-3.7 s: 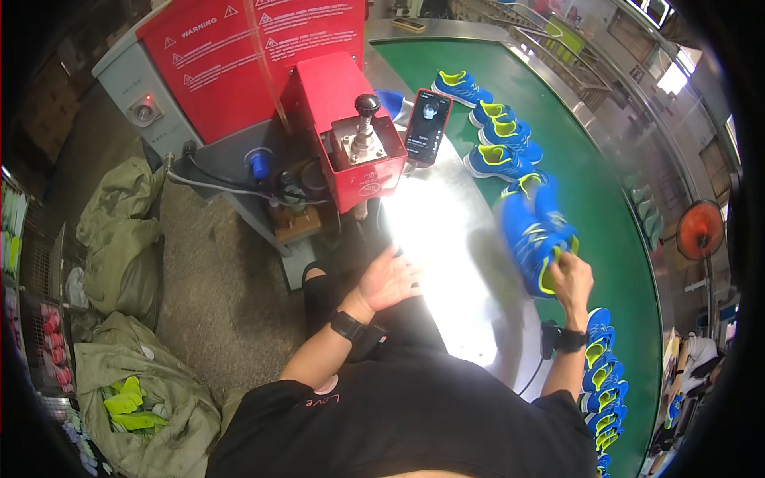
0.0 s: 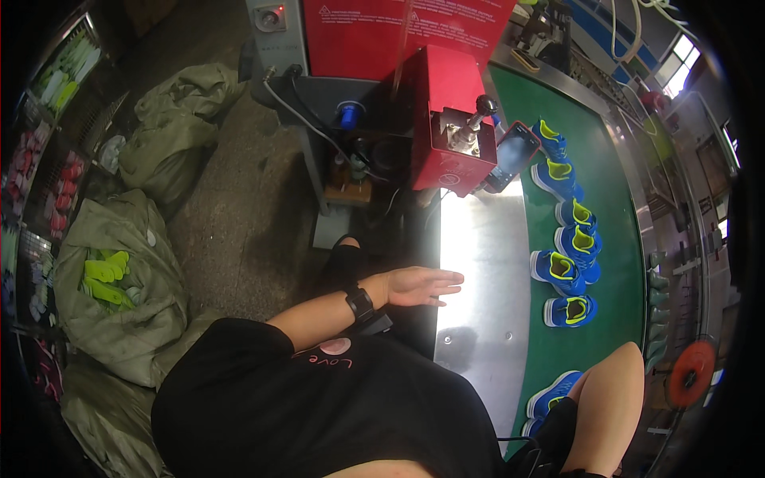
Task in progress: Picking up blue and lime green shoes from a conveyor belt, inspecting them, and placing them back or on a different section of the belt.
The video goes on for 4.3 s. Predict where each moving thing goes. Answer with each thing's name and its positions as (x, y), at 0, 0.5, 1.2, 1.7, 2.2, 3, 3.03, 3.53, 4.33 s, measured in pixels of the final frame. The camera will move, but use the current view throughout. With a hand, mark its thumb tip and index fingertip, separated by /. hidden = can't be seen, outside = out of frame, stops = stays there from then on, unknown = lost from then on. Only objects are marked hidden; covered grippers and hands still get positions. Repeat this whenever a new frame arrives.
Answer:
pair of blue and lime sneakers: (564, 292) (564, 292) (564, 292) (571, 312) (571, 332) (582, 331) (582, 320) (430, 273) (425, 263)

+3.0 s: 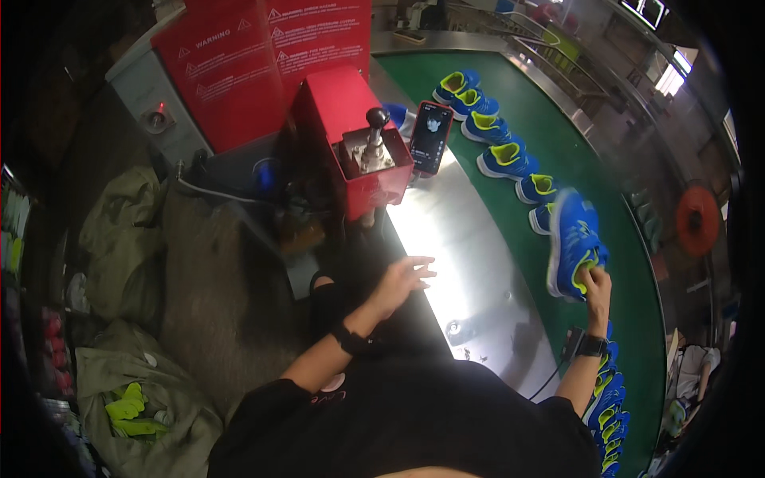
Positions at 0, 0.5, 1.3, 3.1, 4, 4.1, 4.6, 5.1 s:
pair of blue and lime sneakers: (575, 245) (406, 292) (396, 286) (603, 356) stops
pair of blue and lime sneakers: (541, 202) (541, 202) (541, 202) (564, 230) (557, 258) (561, 252) (419, 284) (404, 281)
left hand: (425, 269)/(432, 259) (362, 264)/(411, 263) (348, 266)/(395, 255) (427, 258)/(452, 268) (423, 264)/(448, 268) (422, 264)/(448, 270) (383, 250)/(429, 253) (352, 240)/(404, 225)
right hand: (581, 271)/(582, 278) (447, 259)/(442, 235) (442, 289)/(438, 267) (574, 247)/(585, 238) (559, 258)/(567, 267) (563, 258)/(567, 261) (462, 263)/(453, 252) (456, 268)/(449, 242)

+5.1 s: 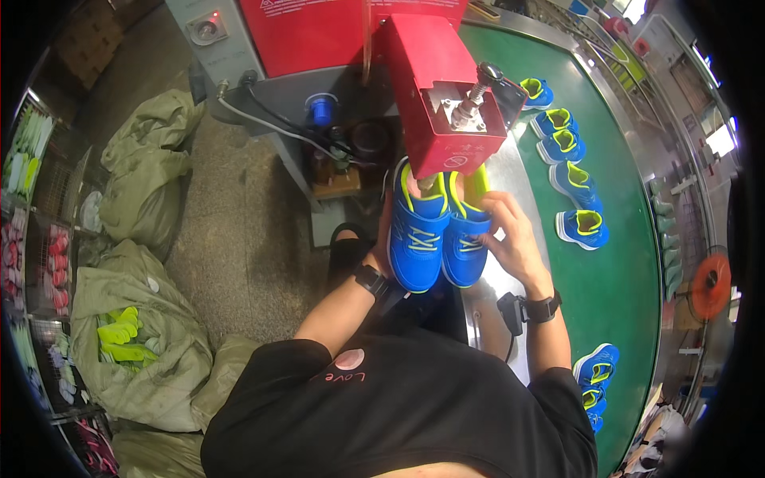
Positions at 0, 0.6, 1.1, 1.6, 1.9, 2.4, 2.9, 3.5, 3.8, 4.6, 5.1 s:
pair of blue and lime sneakers: (439, 227) (380, 208) (388, 212) (521, 246) (597, 308) (597, 343) stops
pair of blue and lime sneakers: (580, 208) (580, 208) (580, 208) (580, 208) (580, 208) (584, 233) (580, 244) (575, 246) (461, 259) (414, 205) (383, 199)
left hand: (385, 187)/(440, 184) (346, 190)/(382, 188) (340, 195)/(378, 200) (451, 205)/(488, 235) (455, 229)/(475, 242) (459, 248)/(477, 256) (455, 235)/(474, 242) (447, 235)/(467, 249) (428, 206)/(474, 227) (381, 179)/(424, 178) (350, 177)/(388, 174)
right hand: (480, 239)/(479, 211) (420, 217)/(419, 193) (427, 222)/(425, 200) (551, 265)/(554, 259) (599, 311)/(603, 319) (564, 230)/(584, 212) (572, 274)/(569, 258) (575, 263)/(583, 263) (501, 248)/(492, 235) (458, 231)/(459, 196) (418, 217)/(424, 181)

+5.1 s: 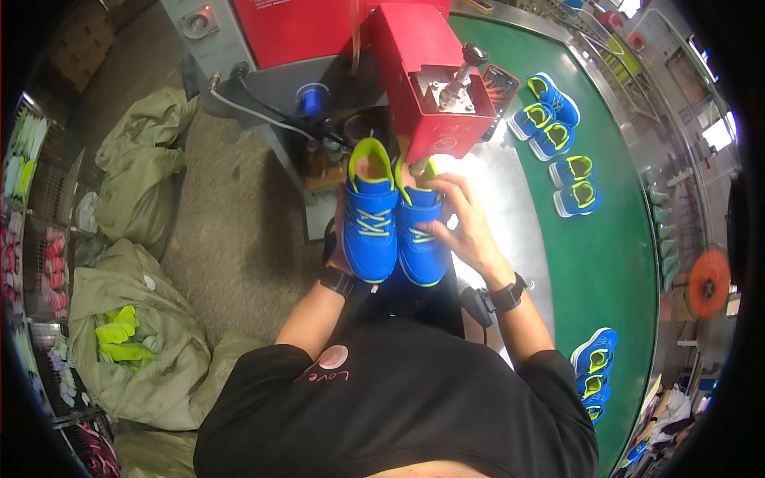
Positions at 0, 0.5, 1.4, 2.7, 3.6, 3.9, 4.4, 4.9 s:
pair of blue and lime sneakers: (396, 215) (379, 240) (595, 315) (595, 375) stops
pair of blue and lime sneakers: (575, 185) (575, 185) (575, 185) (584, 220) (399, 243) (411, 254) (366, 236) (369, 224)
left hand: (348, 180)/(392, 178) (335, 201)/(378, 203) (441, 228)/(463, 243) (443, 236)/(465, 245) (368, 203)/(413, 200) (369, 212)/(420, 208) (325, 203)/(364, 195) (334, 196)/(371, 195)
right hand: (424, 226)/(433, 187) (416, 246)/(421, 213) (599, 298)/(607, 304) (582, 242)/(585, 246) (451, 251)/(458, 210) (461, 262)/(469, 220) (409, 243)/(416, 198) (420, 236)/(422, 204)

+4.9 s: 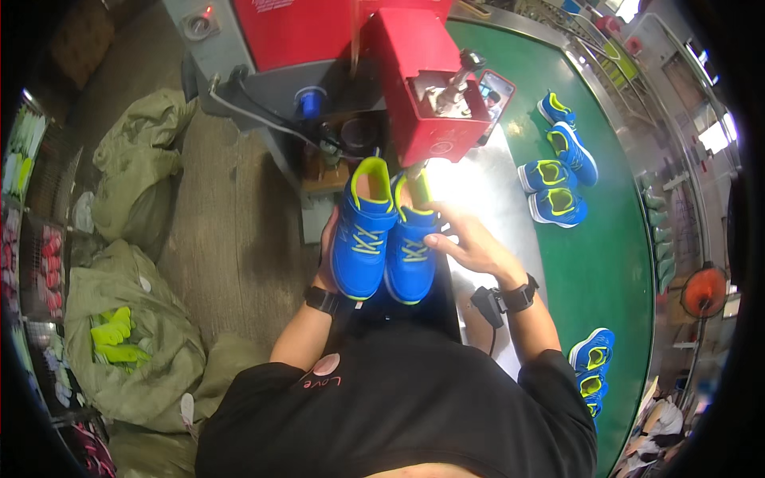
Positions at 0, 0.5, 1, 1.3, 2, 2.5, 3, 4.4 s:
pair of blue and lime sneakers: (386, 232) (507, 264) (611, 312) stops
pair of blue and lime sneakers: (552, 192) (552, 192) (552, 192) (565, 210) (569, 235) (523, 263) (421, 251) (419, 259)
left hand: (337, 206)/(375, 202) (441, 211)/(480, 225) (443, 223)/(467, 232) (446, 231)/(465, 233) (445, 228)/(464, 227) (438, 213)/(484, 232) (382, 207)/(424, 202) (356, 216)/(391, 217)
right hand: (427, 240)/(426, 208) (541, 258)/(538, 247) (581, 231)/(593, 220) (536, 207)/(548, 198) (565, 246)/(572, 251) (540, 241)/(536, 231) (458, 255)/(457, 219) (439, 242)/(428, 223)

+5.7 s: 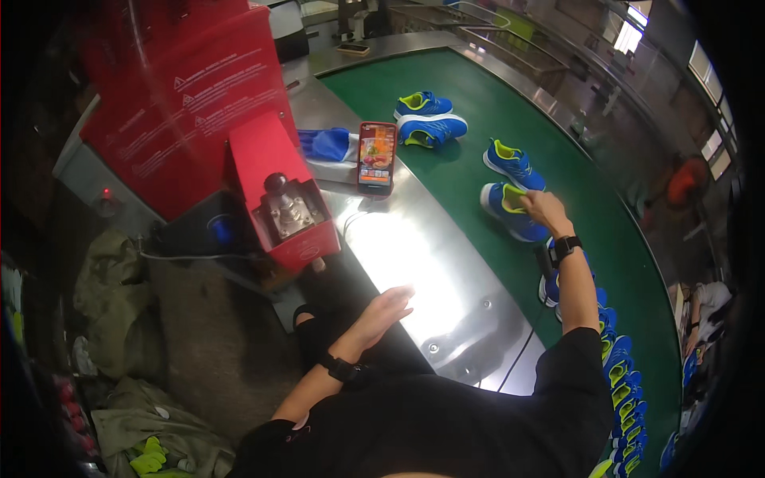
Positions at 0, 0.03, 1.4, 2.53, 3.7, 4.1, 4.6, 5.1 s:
blue and lime sneaker: (514, 212) (508, 212) (562, 295) stops
blue and lime sneaker: (514, 165) (514, 165) (508, 219) (524, 245) stops
left hand: (406, 300)/(412, 288) (404, 299)/(410, 288) (396, 299)/(405, 289) (442, 425)/(462, 411) (412, 347)/(413, 322) outside outside outside
right hand: (522, 196)/(529, 198) (518, 195)/(525, 197) (525, 239)/(521, 232) unknown

